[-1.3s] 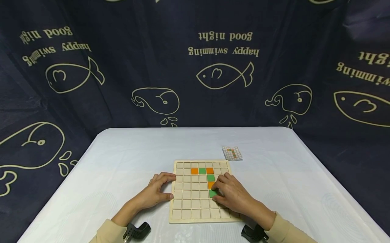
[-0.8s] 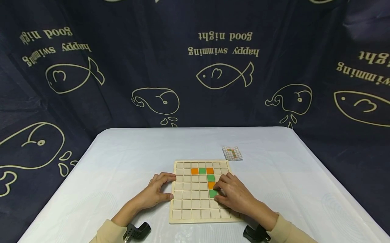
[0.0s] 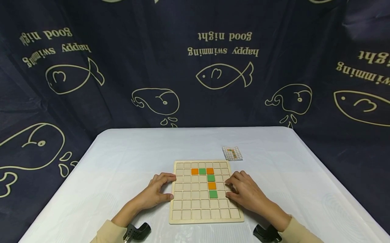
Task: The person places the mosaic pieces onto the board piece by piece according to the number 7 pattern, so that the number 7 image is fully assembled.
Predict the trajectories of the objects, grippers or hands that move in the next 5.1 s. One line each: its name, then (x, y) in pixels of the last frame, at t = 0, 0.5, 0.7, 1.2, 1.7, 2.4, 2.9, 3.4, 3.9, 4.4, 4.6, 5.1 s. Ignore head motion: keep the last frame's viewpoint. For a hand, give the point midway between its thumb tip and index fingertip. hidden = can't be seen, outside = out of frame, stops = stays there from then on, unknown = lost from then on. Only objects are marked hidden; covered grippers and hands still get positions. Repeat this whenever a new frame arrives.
orange square mosaic tile: hidden (240, 190) (240, 190) (240, 190) (241, 191) (242, 192) (243, 192) (243, 192) (242, 191) (238, 191) (235, 192) (227, 195)
right hand: (227, 190) (235, 189) (238, 190) (240, 191) (242, 193) (245, 195) (246, 195) (246, 195) (245, 193) (241, 193) (238, 194) (230, 198)

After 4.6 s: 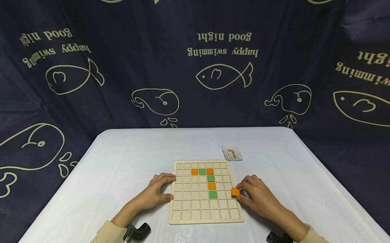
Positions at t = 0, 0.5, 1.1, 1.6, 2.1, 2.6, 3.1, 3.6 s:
orange square mosaic tile: (235, 192) (227, 195) (218, 199) (214, 202) stops
right hand: (238, 195) (230, 198) (219, 201) (216, 204) (216, 205) (216, 206) (216, 205) (218, 201)

